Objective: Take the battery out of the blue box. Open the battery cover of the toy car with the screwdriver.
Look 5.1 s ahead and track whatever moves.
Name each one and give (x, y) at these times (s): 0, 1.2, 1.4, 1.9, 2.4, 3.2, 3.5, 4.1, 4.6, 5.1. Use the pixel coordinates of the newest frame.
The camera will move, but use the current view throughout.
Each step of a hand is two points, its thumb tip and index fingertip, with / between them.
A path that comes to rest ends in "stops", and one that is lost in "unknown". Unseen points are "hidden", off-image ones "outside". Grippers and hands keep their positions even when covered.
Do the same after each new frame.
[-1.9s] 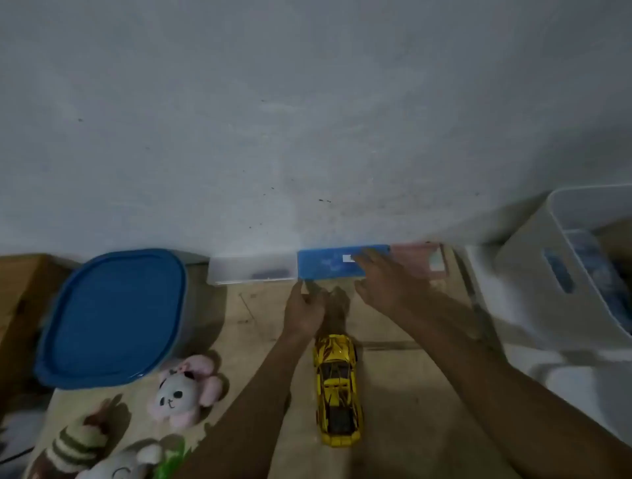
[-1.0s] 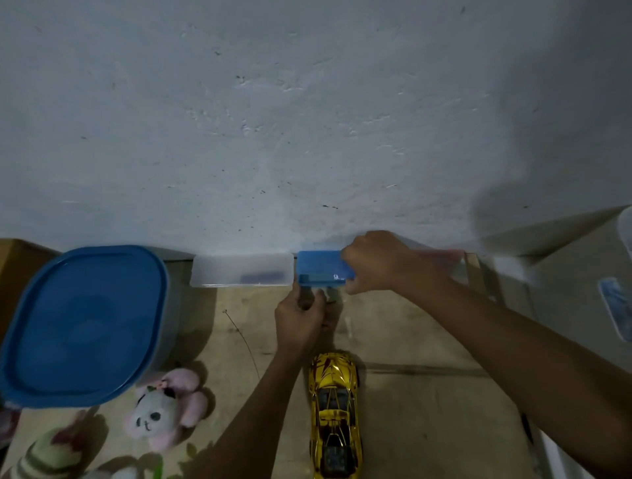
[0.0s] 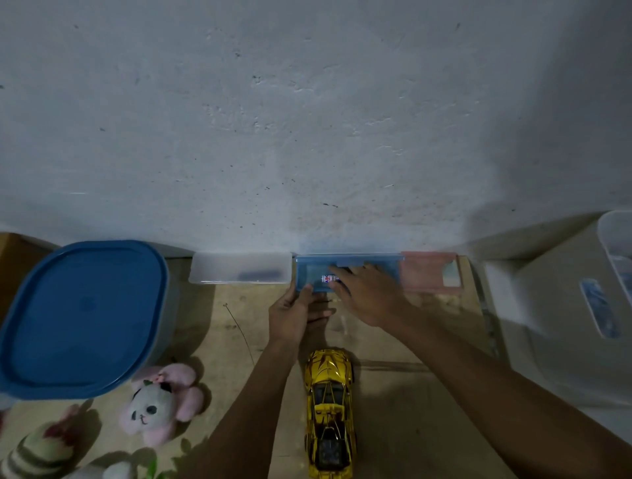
bunch of blue-and-white batteries: (333, 278) (344, 296) (350, 303) (356, 298) stops
left hand: (311, 286)/(314, 280) (312, 285)/(313, 278) (306, 280)/(314, 282) (318, 280)/(309, 275) (318, 280)/(308, 276) (302, 283)/(300, 284) (224, 287)/(211, 288) (207, 287)/(218, 284) (208, 288)/(215, 290) (209, 287)/(201, 281)
right hand: (332, 280)/(333, 265) (346, 300)/(341, 284) (354, 309)/(349, 295) (355, 305)/(355, 278) (359, 314)/(361, 303) (347, 289)/(352, 266) (268, 282)/(261, 264) (240, 286)/(238, 273) (254, 265)/(243, 263) (250, 275)/(247, 275)

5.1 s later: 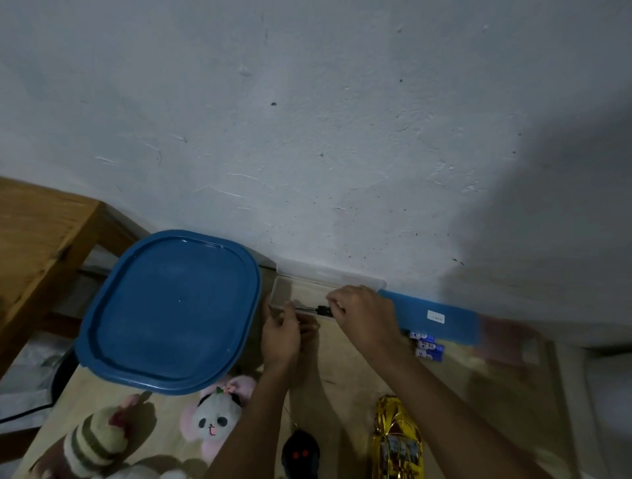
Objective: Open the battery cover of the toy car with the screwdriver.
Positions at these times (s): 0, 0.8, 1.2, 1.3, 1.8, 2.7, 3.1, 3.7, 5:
black-handled screwdriver: (322, 310) (347, 308) (449, 421) (466, 458) outside hidden hidden hidden (485, 447)
gold toy car: (399, 442) (399, 442) (399, 442) (399, 442) (400, 465) outside outside outside outside
left hand: (286, 301)/(274, 292) (287, 301)/(282, 299) (336, 329)/(301, 319) (384, 377)/(351, 350) outside/(395, 408) outside outside outside outside
right hand: (335, 301)/(330, 299) (347, 321)/(348, 308) (445, 427)/(430, 419) (463, 467)/(446, 452) outside/(485, 458) outside/(472, 475) outside outside (492, 469)/(492, 458)

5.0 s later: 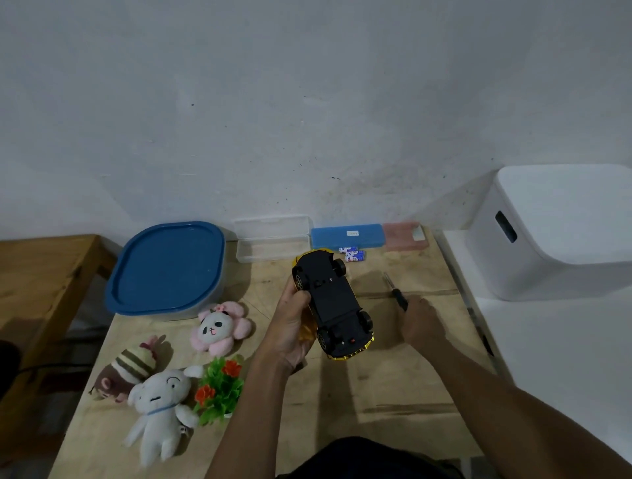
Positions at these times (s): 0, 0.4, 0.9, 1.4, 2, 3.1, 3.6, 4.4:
black-handled screwdriver: (398, 295) (364, 276) (352, 276) (354, 270) (354, 269) (348, 262) (342, 262) (342, 261)
gold toy car: (332, 303) (312, 293) (308, 296) (310, 295) (310, 295) (311, 297) stops
black battery cover: (333, 300) (315, 290) (313, 292) (316, 292) stops
left hand: (323, 293)/(327, 267) (306, 283)/(302, 256) (304, 289)/(299, 257) (307, 288)/(298, 253) (307, 285)/(300, 253) (308, 291)/(298, 253) stops
right hand: (406, 307)/(409, 305) (369, 276)/(364, 279) (349, 277)/(349, 277) (351, 274)/(352, 266) (349, 273)/(350, 264) (347, 265)/(342, 248) (351, 258)/(327, 250) (341, 254)/(345, 241)

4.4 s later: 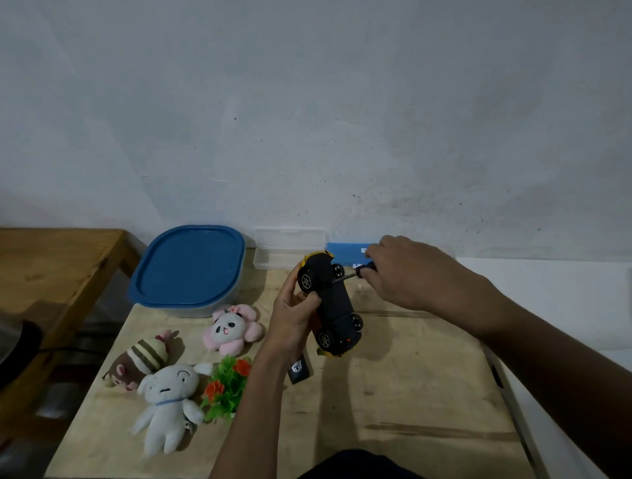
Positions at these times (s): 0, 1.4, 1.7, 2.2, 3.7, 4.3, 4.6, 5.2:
left hand: (330, 296)/(322, 261) (318, 296)/(311, 267) (318, 296)/(309, 268) (319, 293)/(309, 264) (320, 292)/(312, 261) (321, 289)/(311, 259) (319, 290)/(308, 260) (323, 295)/(323, 272)
right hand: (360, 263)/(364, 252) (356, 266)/(352, 256) (357, 271)/(347, 264) (355, 261)/(366, 279) (356, 260)/(358, 271) (355, 259)/(358, 260) (357, 261)/(341, 250) (362, 277)/(364, 262)

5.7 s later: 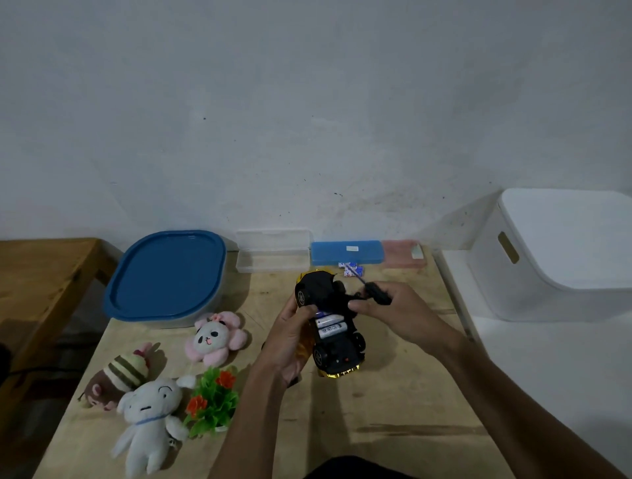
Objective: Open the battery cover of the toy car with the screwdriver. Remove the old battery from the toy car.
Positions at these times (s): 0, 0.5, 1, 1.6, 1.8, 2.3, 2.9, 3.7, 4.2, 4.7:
black-handled screwdriver: (371, 288) (403, 314) (411, 313) (412, 323) (412, 329) stops
gold toy car: (330, 323) (329, 316) (330, 319) (330, 317) (326, 315) (318, 314) (303, 327) (297, 310) (304, 303) (307, 302)
black battery cover: (348, 303) (390, 328) (387, 334) stops
blue-and-white AA battery: (324, 313) (326, 305) (328, 307) (326, 306) (326, 304) (316, 301) (315, 302) (302, 288) (302, 281) (308, 260)
white AA battery: (330, 321) (329, 314) (331, 317) (330, 315) (325, 315) (318, 310) (311, 312) (299, 298) (303, 295) (305, 293)
white AA battery: (333, 330) (331, 323) (333, 326) (332, 324) (328, 325) (319, 320) (307, 320) (297, 307) (303, 304) (306, 303)
left hand: (321, 310)/(324, 289) (320, 305)/(324, 286) (323, 306)/(327, 288) (318, 300)/(323, 289) (320, 299)/(321, 281) (306, 288)/(314, 276) (307, 277)/(323, 281) (293, 269)/(319, 276) (288, 266)/(306, 268) (290, 263)/(301, 260)
right hand: (350, 305)/(354, 304) (389, 323)/(396, 333) (403, 313)/(406, 317) (364, 288)/(363, 283) (329, 304)/(335, 296) (335, 294)/(329, 292) (328, 304)/(309, 297) (321, 285)/(304, 281) (310, 280)/(307, 271) (313, 249)/(303, 237)

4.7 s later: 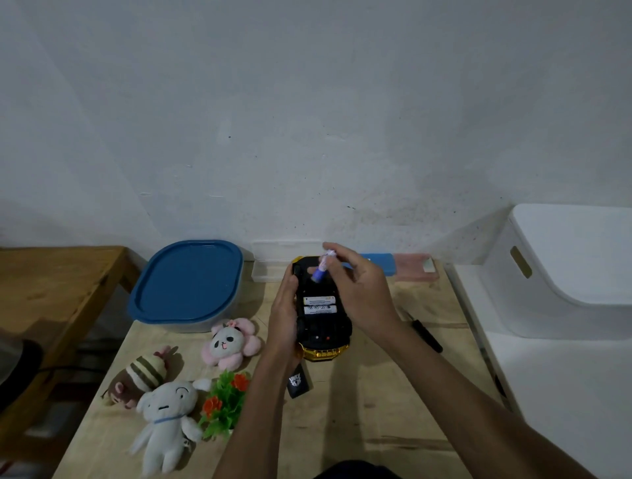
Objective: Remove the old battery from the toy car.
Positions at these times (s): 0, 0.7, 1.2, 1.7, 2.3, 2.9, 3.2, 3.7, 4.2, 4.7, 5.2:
gold toy car: (321, 308) (320, 301) (327, 299) (334, 302) (334, 306) (318, 316) (311, 320) (310, 341) (311, 335) (318, 314) (323, 311)
blue-and-white AA battery: (323, 267) (342, 294) (352, 293) (358, 294) (363, 280) (361, 289) (346, 299) (341, 315) (346, 316) (354, 303) (370, 283)
white AA battery: (319, 300) (324, 298) (333, 298) (339, 301) (362, 287) hidden hidden hidden hidden hidden hidden
white AA battery: (320, 309) hidden hidden hidden (334, 309) (319, 315) (315, 318) (320, 331) (321, 324) (318, 306) (341, 286)
left hand: (306, 270)/(315, 269) (310, 279)/(298, 252) (321, 278)/(309, 247) (327, 279)/(318, 250) (316, 273)/(326, 258) (310, 274)/(331, 280) (310, 284)/(329, 272) (323, 301)/(339, 314) (321, 291)/(341, 299) (311, 280)/(331, 274) (310, 280)/(324, 263)
right hand: (328, 256)/(319, 245) (311, 305)/(317, 295) (320, 299)/(329, 294) (330, 304)/(336, 298) (366, 257)/(360, 281) (333, 291)/(326, 297) (325, 314)/(308, 307) (330, 333)/(306, 316) (342, 328)/(308, 315) (325, 307)/(329, 304) (345, 270)/(337, 282)

